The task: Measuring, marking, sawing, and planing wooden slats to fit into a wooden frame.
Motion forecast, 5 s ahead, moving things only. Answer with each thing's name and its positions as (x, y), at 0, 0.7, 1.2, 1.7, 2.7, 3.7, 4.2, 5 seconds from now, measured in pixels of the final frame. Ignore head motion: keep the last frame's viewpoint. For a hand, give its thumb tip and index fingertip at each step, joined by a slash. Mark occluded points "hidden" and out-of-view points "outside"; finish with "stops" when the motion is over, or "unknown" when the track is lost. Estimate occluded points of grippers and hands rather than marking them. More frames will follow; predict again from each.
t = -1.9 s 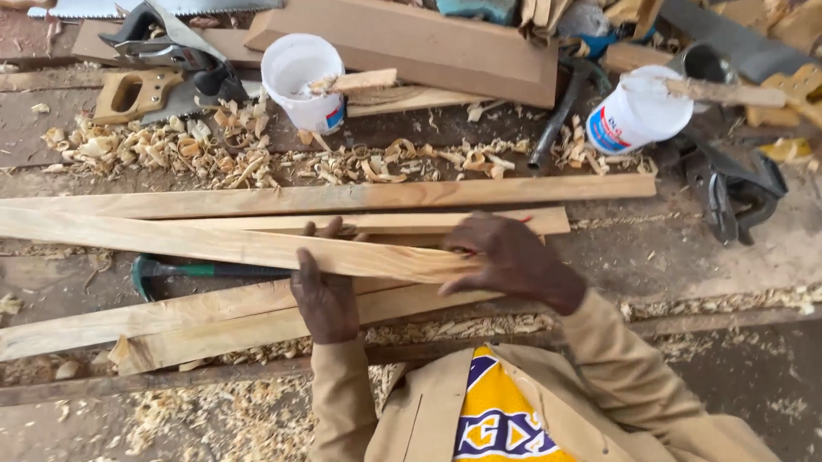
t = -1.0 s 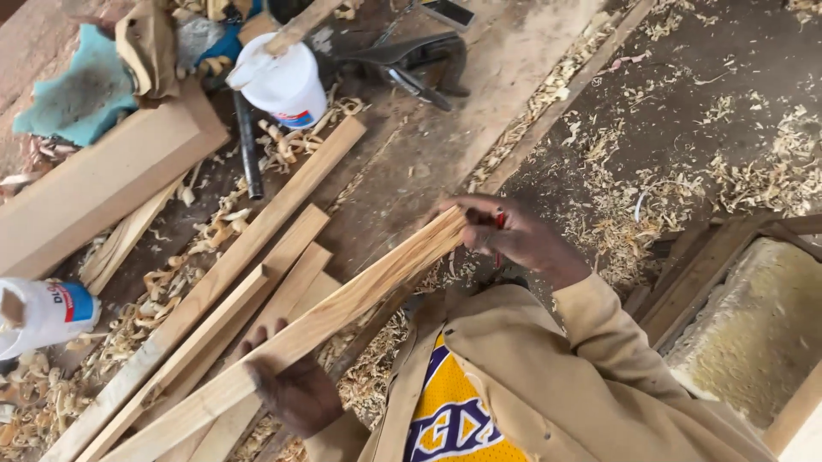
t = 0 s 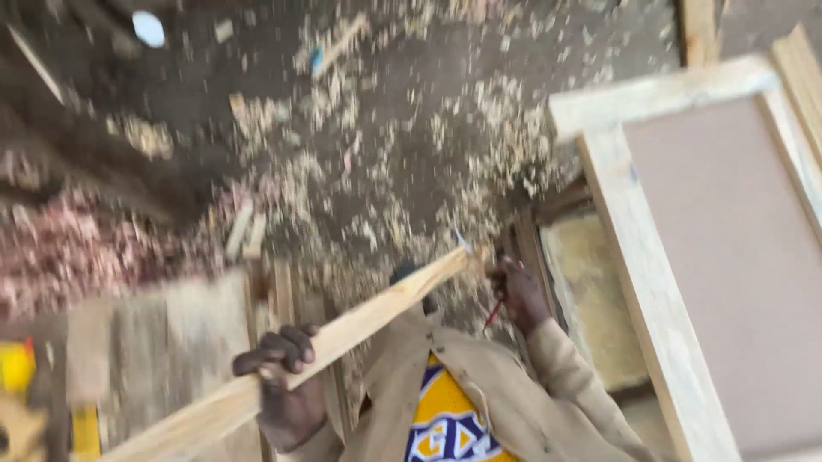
long pine slat with reddish grain: (250, 391) outside outside outside outside outside outside outside
red pencil: (495, 312) (528, 17) outside outside outside outside outside outside
left hand: (269, 368)/(277, 360) outside outside outside outside outside outside outside
right hand: (501, 255)/(489, 265) outside/(537, 11) outside unknown

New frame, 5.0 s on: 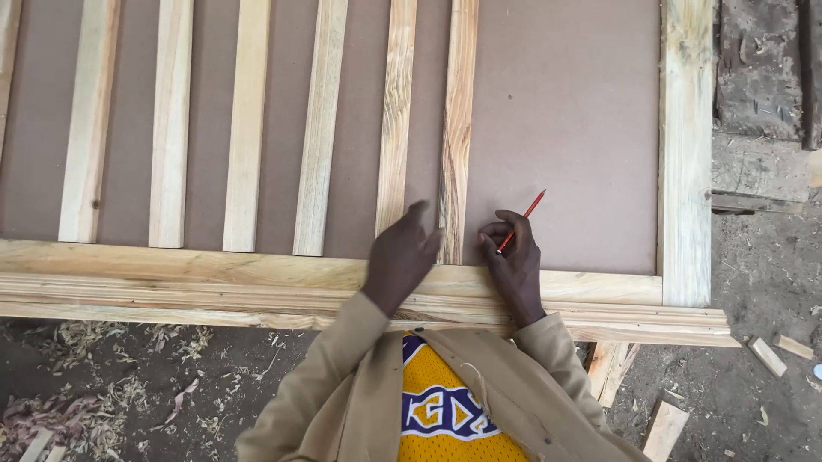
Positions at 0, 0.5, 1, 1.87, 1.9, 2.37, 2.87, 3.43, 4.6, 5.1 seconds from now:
long pine slat with reddish grain: (460, 83) (475, 76) (479, 77) (480, 21) (480, 23) outside outside (481, 8) (464, 139) (458, 161)
red pencil: (521, 221) (561, 238) (563, 235) (568, 151) (570, 142) outside outside outside hidden hidden
left hand: (440, 233)/(427, 210) (485, 225)/(451, 188) (486, 228)/(453, 181) (487, 225)/(452, 183) (484, 217)/(452, 181) (424, 95)/(393, 70) (423, 89)/(396, 61) outside (453, 116)/(433, 108) (436, 148)/(414, 134)
right hand: (482, 236)/(498, 216) (531, 237)/(536, 229) (536, 237)/(535, 231) (572, 147)/(549, 143) (570, 137)/(548, 134) outside outside outside unknown

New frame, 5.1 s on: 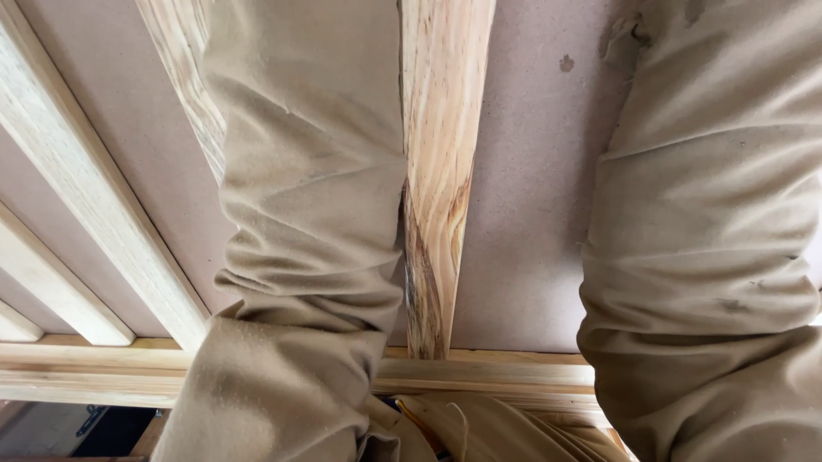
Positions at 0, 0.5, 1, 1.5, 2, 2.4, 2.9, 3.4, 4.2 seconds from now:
long pine slat with reddish grain: (446, 64) outside outside outside hidden outside hidden outside hidden

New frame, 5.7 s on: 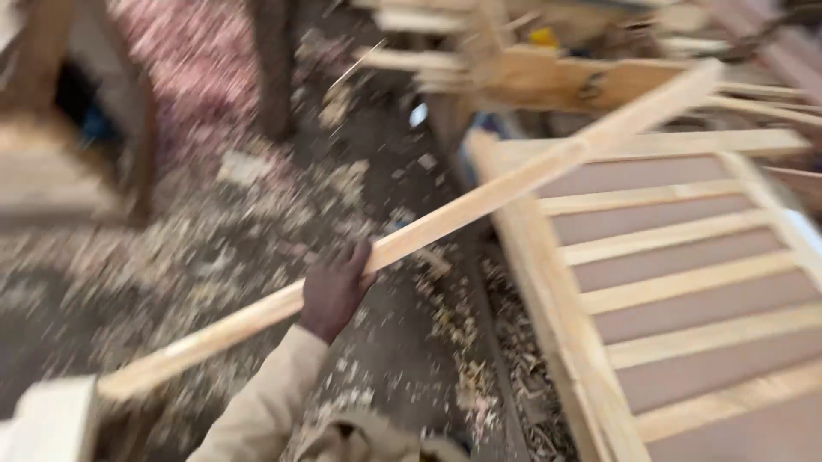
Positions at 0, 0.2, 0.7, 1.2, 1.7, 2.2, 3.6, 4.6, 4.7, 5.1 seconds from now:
long pine slat with reddish grain: (417, 235) (292, 268) (137, 285) outside outside outside outside outside outside outside
red pencil: hidden (652, 352) (331, 161) (185, 124) (77, 89) outside outside outside outside outside
left hand: (376, 273)/(368, 245) (294, 262)/(293, 245) (130, 247)/(134, 227) outside outside outside outside outside outside outside
right hand: (701, 437)/(711, 424) (582, 308)/(597, 291) (307, 171)/(300, 144) (160, 140)/(149, 115) (53, 103)/(63, 85) outside/(7, 34) outside/(3, 43) outside outside outside

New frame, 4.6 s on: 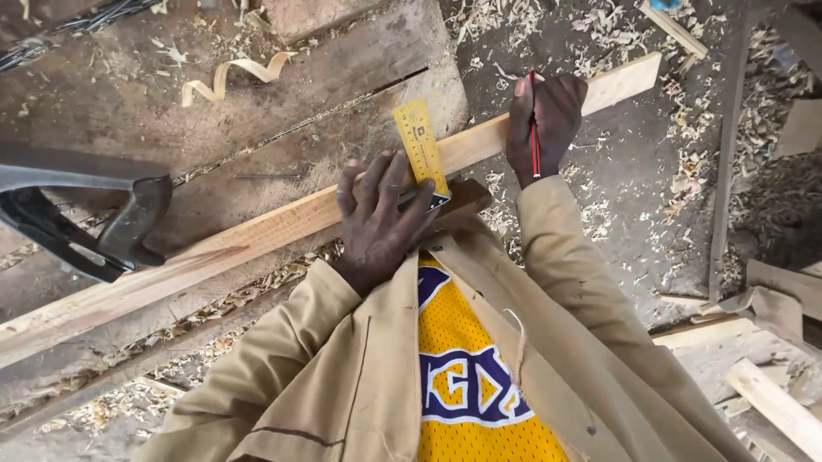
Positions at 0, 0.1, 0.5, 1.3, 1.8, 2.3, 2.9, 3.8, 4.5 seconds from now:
long pine slat with reddish grain: (302, 216) (302, 217) (303, 221) (308, 217) (301, 212) (292, 213) (213, 244) (213, 244) (163, 256)
red pencil: (534, 126) (534, 123) (539, 117) (506, 180) (493, 176) (519, 215) (409, 93) hidden outside
yellow try square with black handle: (423, 154) (422, 159) (418, 154) (425, 146) (426, 147) (426, 149) (317, 85) outside outside
dark metal hand plane: (71, 205) (71, 205) (71, 205) (71, 205) (71, 205) (71, 205) (71, 205) outside outside
left hand: (437, 194)/(426, 183) (438, 197)/(423, 189) (446, 201)/(415, 162) (442, 199)/(425, 154) (444, 203)/(431, 159) (449, 219)/(431, 168) (172, 257)/(130, 251) (55, 150)/outside (310, 235)/(276, 196)
right hand: (528, 81)/(519, 104) (525, 81)/(519, 102) (529, 82)/(513, 97) (481, 151)/(473, 143) (467, 162)/(459, 145) (492, 206)/(476, 194) (322, 153)/(326, 139) (244, 211)/(248, 174) outside

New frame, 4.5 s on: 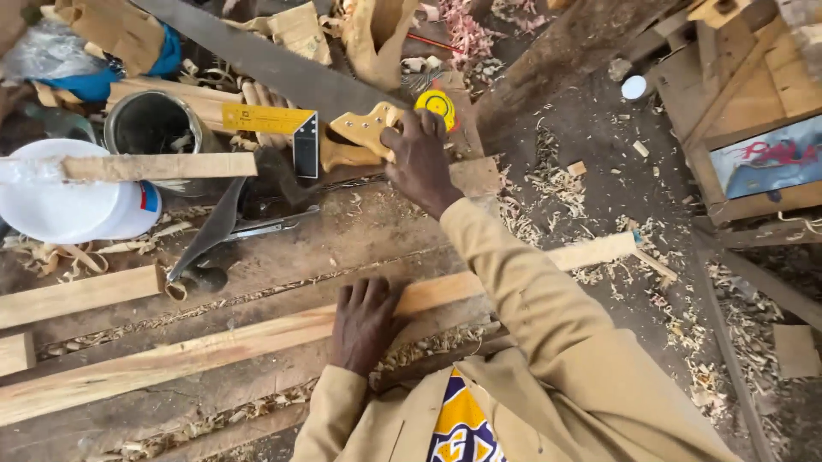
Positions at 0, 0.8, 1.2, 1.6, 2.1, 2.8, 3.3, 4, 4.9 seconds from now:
long pine slat with reddish grain: (295, 329) (295, 274) (275, 272) (260, 269) (257, 275) (283, 310) (283, 310) (360, 262) (397, 254)
red pencil: (434, 42) (434, 42) (434, 42) (436, 23) (388, 115) (400, 133) stops
hand saw with wooden handle: (289, 74) (293, 97) (299, 110) (299, 110) (299, 110) (329, 137) (447, 182) (623, 251) (604, 249)
curled wood shaving: (390, 219) (390, 219) (390, 219) (390, 219) (390, 219) (348, 165) (363, 177) (382, 192) (382, 192)
left hand: (414, 321)/(404, 285) (417, 246)/(392, 242) (403, 232)/(389, 233) (399, 227)/(384, 227) (401, 239)/(388, 241) (340, 197)/(348, 191) (389, 184)/(399, 161) (475, 233)/(465, 210) (506, 223)/(521, 193)
right hand: (394, 162)/(390, 144) (384, 228)/(357, 195) (450, 44)/(447, 0) (448, 32)/(446, 37) (391, 133)/(396, 131) (419, 236)/(412, 215) (536, 300)/(546, 273) (659, 350)/(666, 333) (656, 337)/(643, 303)

